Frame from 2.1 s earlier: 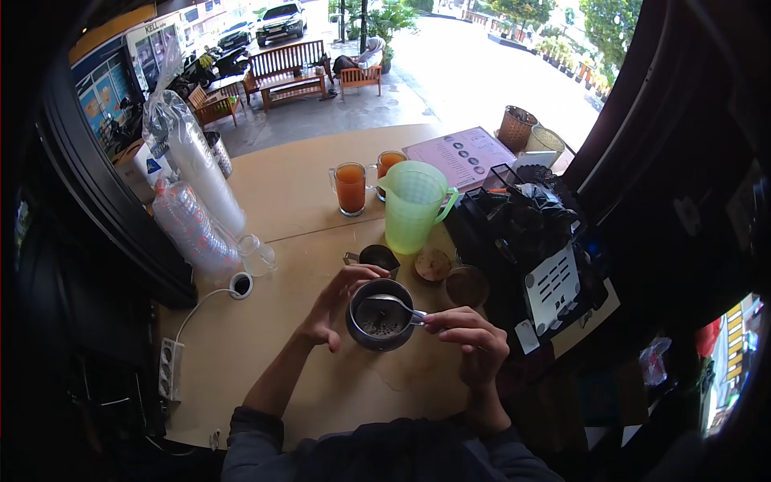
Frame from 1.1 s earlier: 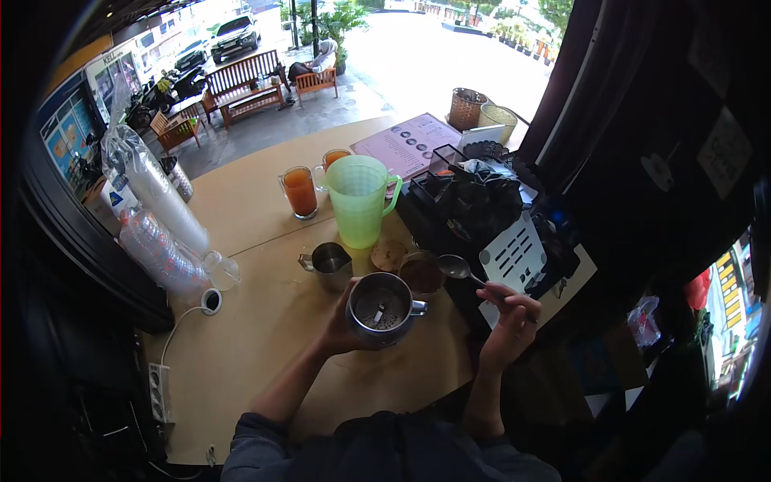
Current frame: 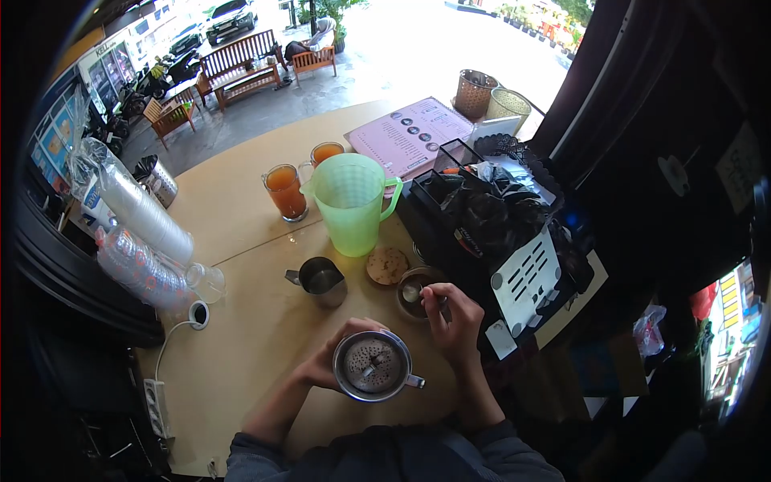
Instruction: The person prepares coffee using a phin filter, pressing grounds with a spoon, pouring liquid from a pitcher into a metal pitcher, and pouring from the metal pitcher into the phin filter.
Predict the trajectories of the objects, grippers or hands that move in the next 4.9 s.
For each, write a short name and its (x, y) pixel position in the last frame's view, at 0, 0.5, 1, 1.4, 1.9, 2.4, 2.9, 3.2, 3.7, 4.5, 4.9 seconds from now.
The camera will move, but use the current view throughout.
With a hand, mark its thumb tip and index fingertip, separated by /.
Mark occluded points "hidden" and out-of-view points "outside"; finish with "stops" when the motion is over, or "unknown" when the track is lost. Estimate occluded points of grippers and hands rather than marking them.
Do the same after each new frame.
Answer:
metal spoon: (425, 296) (420, 296) (446, 302) (427, 372) (405, 390) (402, 383) (405, 379) (405, 378) (404, 375) (405, 377) (405, 390)
small metal pitcher: (322, 281) (322, 281) (322, 281) (322, 281) (322, 281) (322, 281) (322, 279) (325, 278) (320, 280) (338, 320) (334, 320)
left hand: (371, 397)/(379, 332) (372, 397)/(381, 332) (371, 400)/(380, 330) (376, 398)/(380, 329) (362, 408)/(376, 327) (290, 280)/(301, 276) (295, 261)/(306, 254) (295, 258)/(305, 253) (281, 249)/(298, 243) (300, 267)/(325, 262) (296, 266)/(324, 262)
right hand: (427, 290)/(429, 293) (420, 289)/(422, 292) (481, 303)/(473, 305) (523, 413)/(490, 390) (426, 438)/(430, 424) (462, 444)/(441, 408) (470, 431)/(445, 399) (470, 423)/(444, 398) (472, 413)/(446, 393) (474, 411)/(447, 390) (461, 441)/(448, 413)

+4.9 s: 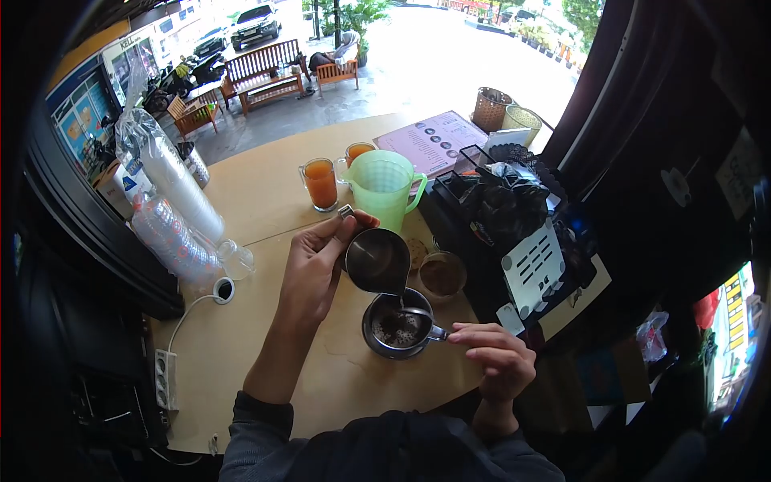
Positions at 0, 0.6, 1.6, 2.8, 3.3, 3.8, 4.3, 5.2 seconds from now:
metal spoon: (434, 323) (421, 320) (416, 312) (426, 302) (430, 317) stops
small metal pitcher: (378, 259) (376, 259) (351, 283) (353, 278) (353, 278) (346, 272) (356, 245) (379, 262)
left hand: (349, 218)/(371, 217) (352, 216)/(375, 218) (332, 259)/(343, 261) (336, 254)/(348, 256) (338, 255)/(349, 257) (320, 246)/(335, 249) (323, 207)/(346, 212) (351, 220)/(371, 221)
right hand: (482, 370)/(469, 348) (435, 363)/(442, 337) (436, 339)/(440, 325) (489, 352)/(464, 326) (507, 373)/(475, 343) (514, 360)/(482, 335) (521, 352)/(485, 334) (516, 380)/(481, 345)

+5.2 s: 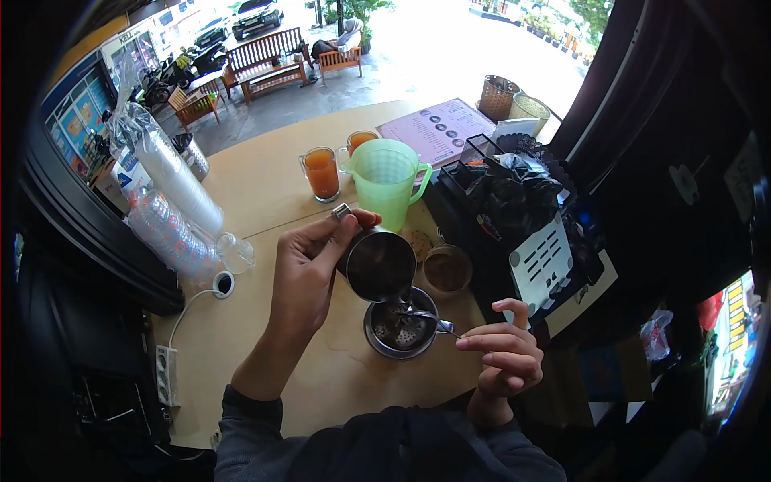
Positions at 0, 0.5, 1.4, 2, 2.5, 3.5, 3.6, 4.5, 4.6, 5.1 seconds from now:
metal spoon: (440, 323) (431, 321) (414, 321) (408, 317) (419, 330) (417, 330) (412, 313) (394, 333) (404, 342) (394, 326)
small metal pitcher: (379, 265) (345, 269) (340, 278) stops
left hand: (350, 217)/(372, 218) (315, 234)/(331, 238) (318, 248)/(333, 254) (317, 249)/(332, 254) (318, 249)/(333, 255) (318, 249)/(333, 255) (319, 249)/(334, 255) (322, 251)/(326, 254) stops
right hand: (523, 392)/(488, 353) (482, 375)/(455, 343) (497, 330)/(448, 331) (459, 365)/(437, 337) (441, 407)/(437, 365) (436, 400)/(435, 360) (429, 381)/(431, 345) (397, 408)/(407, 366) (472, 409)/(430, 365) (456, 383)/(420, 344)

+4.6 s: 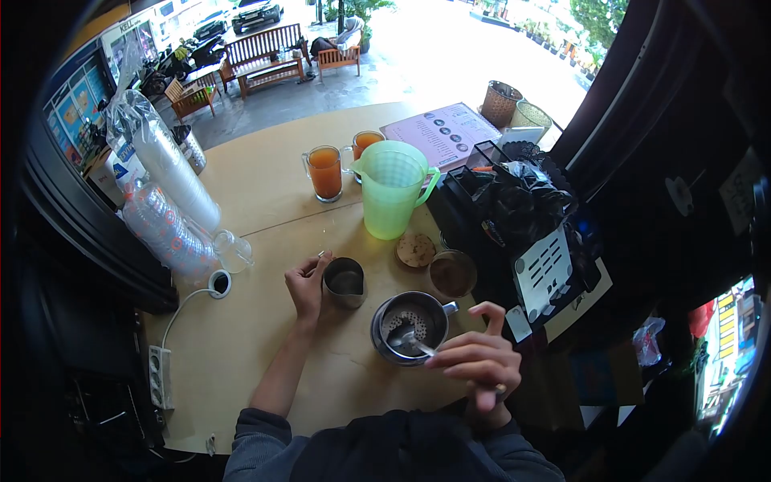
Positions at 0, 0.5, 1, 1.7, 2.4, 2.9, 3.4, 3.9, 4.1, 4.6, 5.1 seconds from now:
metal spoon: (425, 349) (416, 334) (440, 336) (422, 338) (435, 329) (434, 331) (432, 336) (434, 336) (438, 330) (430, 345) (454, 341)
small metal pitcher: (345, 282) (344, 281) (344, 281) (347, 279) (345, 278) (352, 253) (378, 267) (391, 272) (385, 270) (382, 274) (352, 252)
left hand: (325, 252)/(328, 256) (326, 252)/(328, 258) (325, 252)/(328, 262) (323, 250)/(344, 258) (322, 250)/(342, 256) (320, 209)/(351, 220) (350, 214)/(381, 228) (370, 216)/(399, 231) (360, 215)/(390, 228) (357, 219)/(387, 233) (320, 208)/(353, 217)
right hand: (496, 413)/(449, 371) (482, 389)/(439, 351) (498, 395)/(461, 351) (508, 389)/(449, 355) (538, 353)/(468, 340) (530, 371)/(463, 347) (524, 371)/(459, 349) (526, 375)/(460, 350) (528, 377)/(464, 349) (502, 405)/(448, 362) (523, 409)/(474, 365)

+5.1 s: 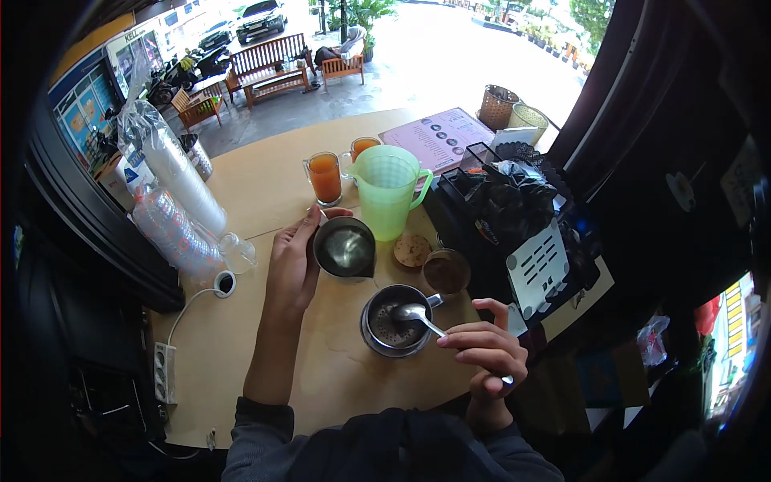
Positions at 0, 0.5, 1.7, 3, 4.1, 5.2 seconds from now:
metal spoon: (432, 327) (405, 318) (422, 330) (412, 326) (418, 333) (460, 282)
small metal pitcher: (345, 248) (329, 275) stops
left hand: (312, 206)/(344, 214) (310, 244)/(329, 251) (397, 361)/(387, 270) (406, 354)/(404, 294) stops
right hand: (501, 396)/(455, 353) (463, 365)/(426, 338) (508, 339)/(454, 337) (483, 350)/(437, 332) (465, 375)/(435, 347) (474, 281)/(472, 283)

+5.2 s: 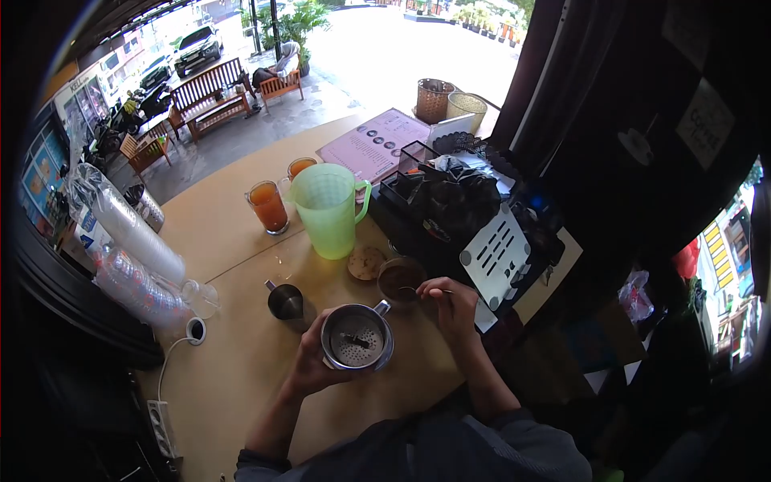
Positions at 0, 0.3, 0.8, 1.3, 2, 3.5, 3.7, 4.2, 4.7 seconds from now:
metal spoon: (413, 289) (410, 293) (414, 296) (415, 291) (426, 283) (377, 342) stops
left hand: (373, 373)/(354, 311) (372, 372)/(353, 310) (372, 373)/(354, 310) (372, 373)/(353, 312) (373, 374)/(354, 312) (369, 366)/(342, 302) (294, 327)/(291, 298) (263, 284)/(274, 281) (269, 286)/(280, 280)
right hand: (428, 286)/(426, 288) (422, 290)/(422, 290) (423, 287)/(423, 291) (429, 273)/(423, 284) (456, 264)/(443, 273) (422, 383)/(407, 358) (410, 375)/(406, 357) (409, 368)/(406, 357) (414, 361)/(407, 355)

